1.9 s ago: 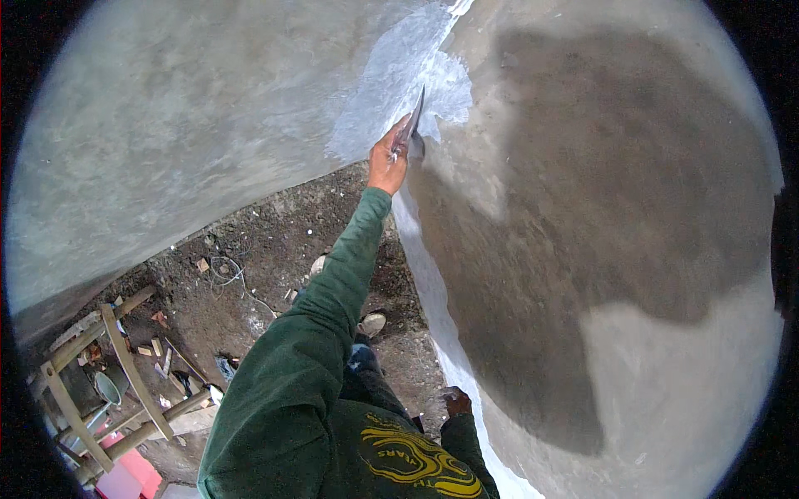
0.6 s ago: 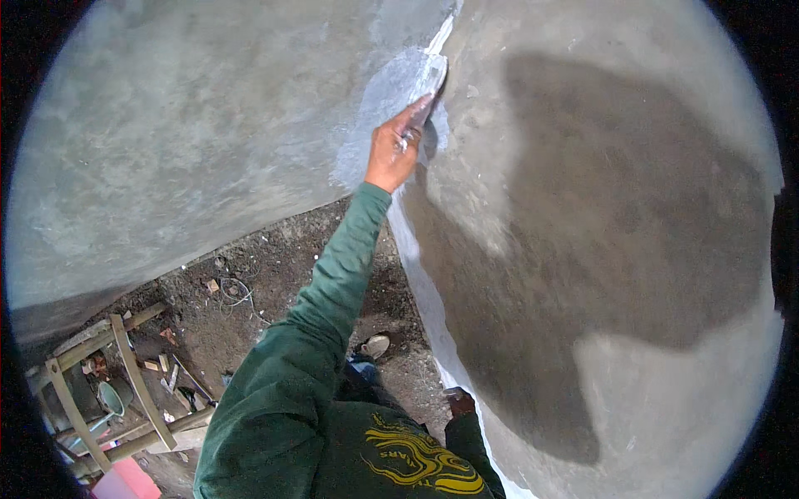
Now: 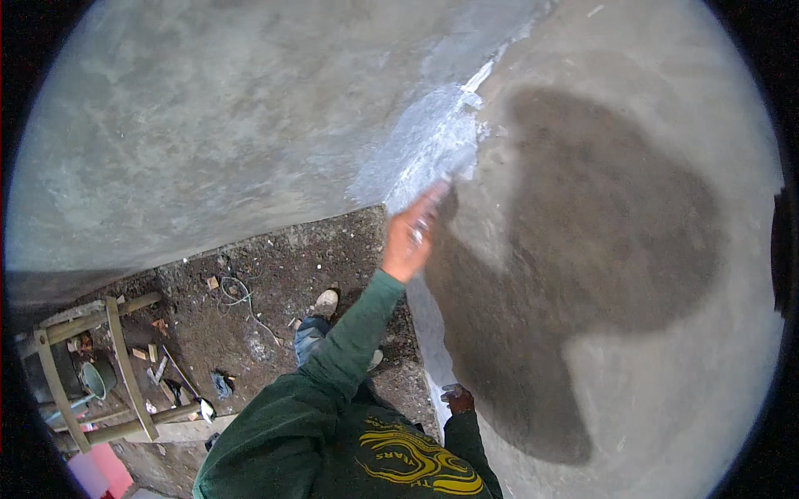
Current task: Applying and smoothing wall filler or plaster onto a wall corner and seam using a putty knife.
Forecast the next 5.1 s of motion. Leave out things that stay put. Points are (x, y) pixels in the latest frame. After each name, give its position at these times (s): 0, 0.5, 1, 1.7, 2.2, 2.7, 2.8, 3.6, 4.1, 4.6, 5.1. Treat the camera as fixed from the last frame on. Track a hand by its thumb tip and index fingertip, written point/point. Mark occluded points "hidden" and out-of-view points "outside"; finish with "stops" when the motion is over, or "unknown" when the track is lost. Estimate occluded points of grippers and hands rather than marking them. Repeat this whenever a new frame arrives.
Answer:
red plastic wide scraper: (432, 202) (510, 208) (455, 169) (449, 208) (448, 193) (500, 173) (495, 156) (497, 115) (445, 110) (490, 84) (499, 72)
left hand: (451, 221)/(470, 183) (490, 248)/(511, 209) (445, 185)/(451, 173) (432, 221)/(441, 204) (418, 198)/(420, 190) (356, 213)/(364, 196) (271, 151)/(283, 130) (113, 54)/(122, 23) (112, 50)/(121, 22) (122, 47)/(125, 21) (127, 43)/(127, 16)
right hand: (457, 401)/(453, 399) (441, 421)/(444, 417) (454, 409)/(454, 404) (438, 357)/(448, 348) (417, 244)/(437, 223) (484, 188)/(493, 192) (484, 176)/(498, 181) (480, 130)/(495, 135) (441, 127)/(454, 119) (464, 110)/(478, 107) (475, 101)/(486, 100)

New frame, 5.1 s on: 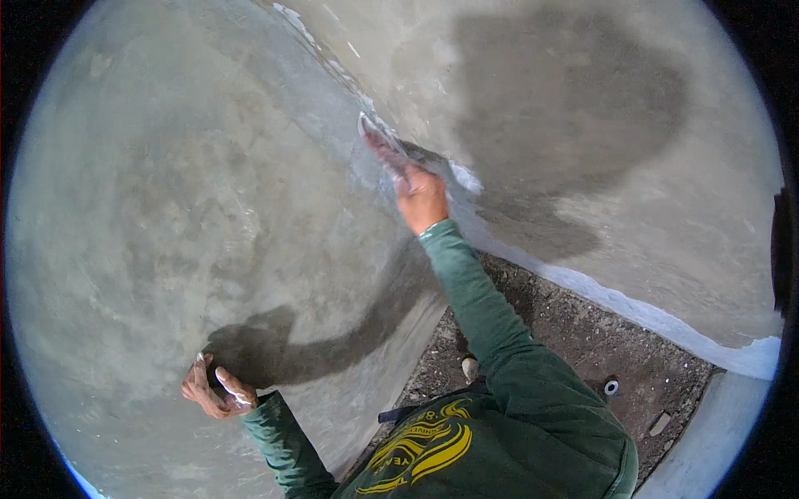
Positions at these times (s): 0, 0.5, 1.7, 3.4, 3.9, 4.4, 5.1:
red plastic wide scraper: (385, 150) (400, 140) (372, 170) (403, 142) (364, 170) (415, 174) (335, 201)
left hand: (216, 370)/(196, 359) (215, 367)/(195, 357) (216, 370)/(196, 361) (218, 376)/(201, 361) (225, 398)/(200, 374) (224, 375)/(210, 359) (220, 376)/(200, 361)
right hand: (400, 181)/(403, 170) (414, 164)/(422, 150) (395, 195)/(393, 181) (407, 168)/(417, 163) (371, 216)/(369, 187) (427, 197)/(422, 181) (348, 238)/(346, 202)

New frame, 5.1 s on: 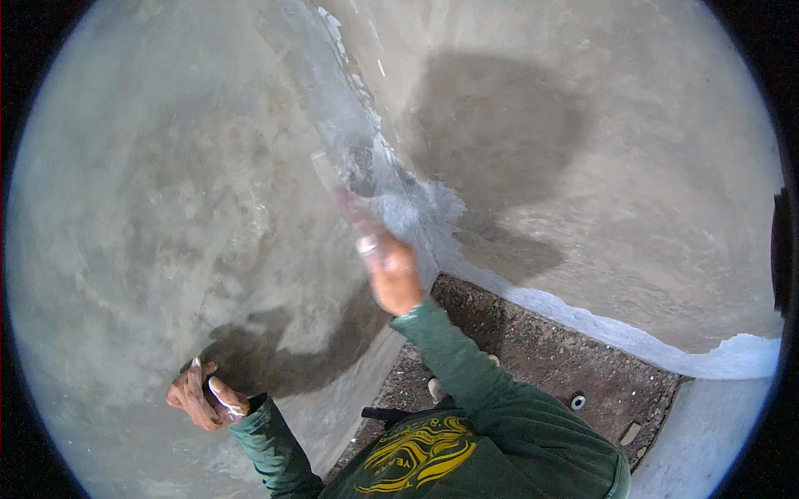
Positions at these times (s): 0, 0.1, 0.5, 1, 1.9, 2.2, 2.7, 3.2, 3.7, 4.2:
red plastic wide scraper: (348, 206) (429, 183) (419, 181) (385, 187) (384, 193) (394, 192) (389, 227) (419, 227) (380, 226) (381, 218)
left hand: (213, 378)/(189, 359) (213, 375)/(190, 358) (216, 376)/(194, 358) (216, 377)/(195, 358) (218, 379)/(194, 359) (221, 378)/(196, 356) (220, 382)/(192, 358) (222, 384)/(197, 358) stops
right hand: (358, 243)/(358, 208) (428, 208)/(427, 197) (421, 199)/(426, 189) (395, 210)/(390, 194) (404, 211)/(398, 194) (404, 216)/(403, 198) (404, 249)/(403, 233) (413, 239)/(416, 235) (383, 255)/(384, 242) (386, 244)/(389, 226)

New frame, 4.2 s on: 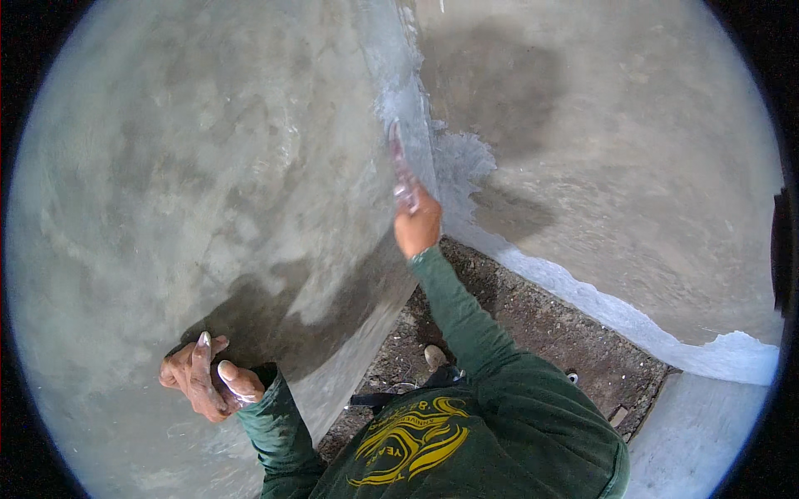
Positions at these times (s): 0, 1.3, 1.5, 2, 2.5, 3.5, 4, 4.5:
red plastic wide scraper: (402, 168) (537, 341) (551, 370) (571, 403) (521, 340) (449, 201) (443, 227) (430, 185)
left hand: (229, 367)/(197, 332) (207, 361)/(198, 345) (272, 350)/(249, 325) (433, 399)/(438, 385) (382, 394)/(379, 385) (345, 425)/(345, 431) (345, 405)/(336, 394) (335, 393)/(334, 386)
right hand: (406, 197)/(410, 177) (553, 347)/(553, 344) (559, 381)/(561, 375) (570, 418)/(575, 409) (519, 352)/(521, 338) (443, 215)/(446, 207) (457, 238)/(455, 227) (443, 189)/(440, 178)

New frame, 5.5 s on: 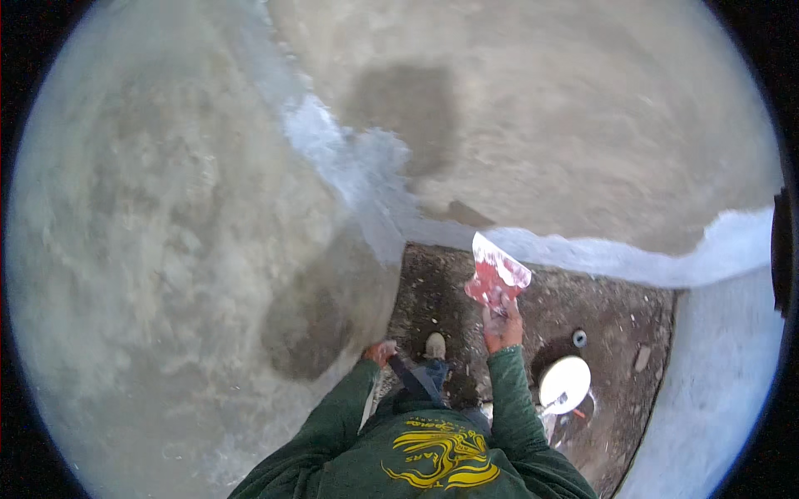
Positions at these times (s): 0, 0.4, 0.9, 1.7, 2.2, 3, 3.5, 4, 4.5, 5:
red plastic wide scraper: (497, 274) (548, 343) (574, 350) (540, 404) (524, 419) (532, 397) (551, 422) (543, 411) (572, 400) (584, 381)
metal putty knife: (556, 403) (556, 403) (556, 403) (556, 403) (556, 403) (553, 382) (565, 361) (576, 357) (555, 360) (548, 374)
left hand: (384, 350)/(383, 344) (529, 368)/(529, 352) (574, 344)/(563, 344) (532, 396)/(538, 396) (557, 341)/(556, 333) (544, 390)/(538, 392) (555, 358)/(557, 352) (569, 358)/(568, 351) (550, 368)/(548, 363) (543, 380)/(540, 376)
right hand: (502, 296)/(501, 283) (550, 366)/(550, 355) (546, 406)/(544, 399) (536, 411)/(549, 404) (528, 425)/(524, 424) (538, 402)/(534, 398) (549, 426)/(548, 427) (545, 419)/(543, 417) (576, 405)/(573, 404) (588, 383)/(588, 384)

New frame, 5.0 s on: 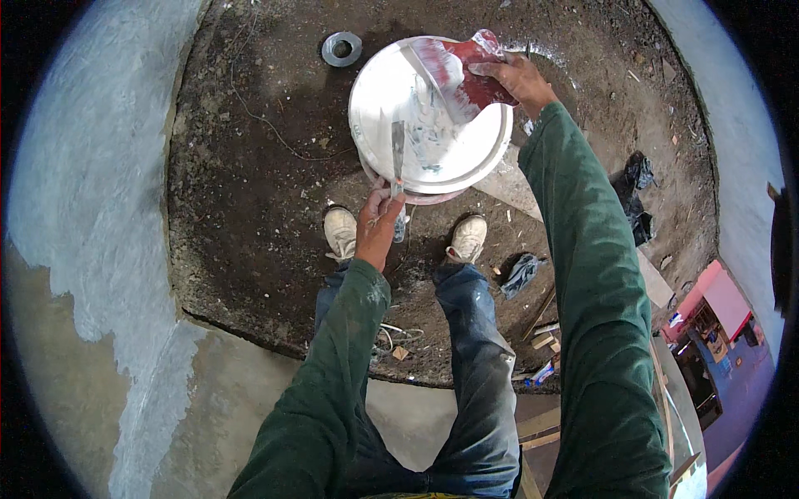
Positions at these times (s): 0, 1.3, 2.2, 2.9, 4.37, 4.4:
red plastic wide scraper: (464, 74) (428, 164) (471, 147) (275, 367) hidden hidden
metal putty knife: (398, 158) (377, 105) (377, 106) hidden hidden hidden
white round bucket lid: (431, 115) (431, 108) (430, 111) (222, 256) hidden hidden
left hand: (398, 194)/(393, 179) (369, 143)/(346, 129) (365, 144)/(351, 133) (344, 421)/(315, 353) unknown
right hand: (473, 71)/(480, 62) (441, 194)/(430, 169) (488, 168)/(483, 153) (406, 442)/(363, 366) (156, 29)/(161, 18) (150, 31)/(156, 19)

